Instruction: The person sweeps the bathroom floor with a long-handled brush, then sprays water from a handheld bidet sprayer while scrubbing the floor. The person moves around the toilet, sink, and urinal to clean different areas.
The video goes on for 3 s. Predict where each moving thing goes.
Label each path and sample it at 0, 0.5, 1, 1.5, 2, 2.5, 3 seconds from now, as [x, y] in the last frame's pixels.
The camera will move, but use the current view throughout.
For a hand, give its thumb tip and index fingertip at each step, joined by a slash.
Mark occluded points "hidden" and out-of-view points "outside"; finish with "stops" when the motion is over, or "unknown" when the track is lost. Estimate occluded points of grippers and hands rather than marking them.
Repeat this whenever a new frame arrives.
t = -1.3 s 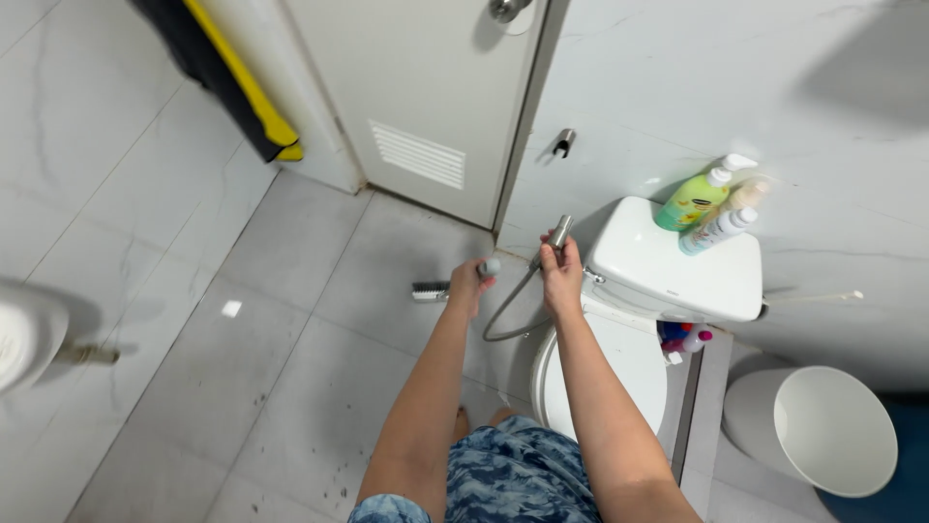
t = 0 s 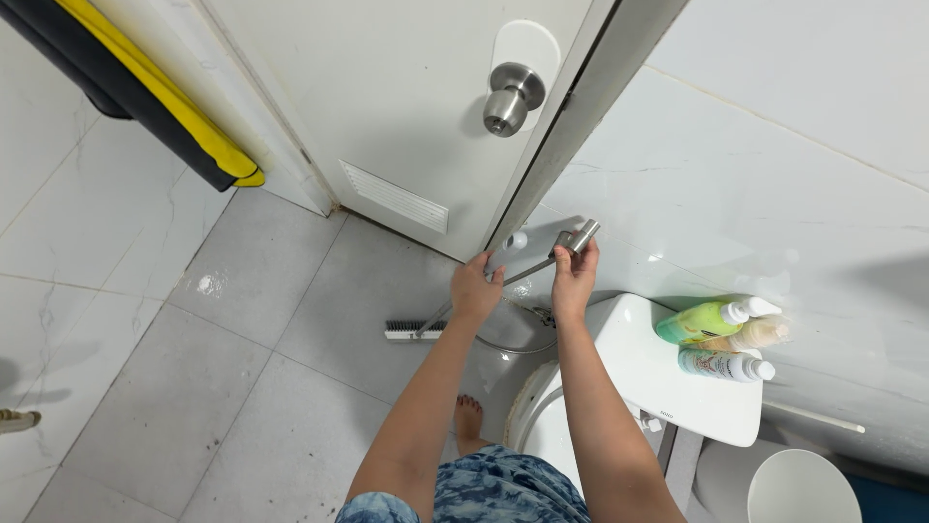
long-handled floor brush with gray grip: [467, 289] [419, 277] [281, 347] [143, 450] outside outside outside
left hand: [502, 269]/[492, 253] [429, 265]/[415, 250] [289, 359]/[271, 337] [191, 428]/[169, 425] outside outside outside
right hand: [559, 248]/[579, 233] [439, 284]/[437, 260] [269, 353]/[271, 349] [85, 482]/[84, 482] outside outside outside

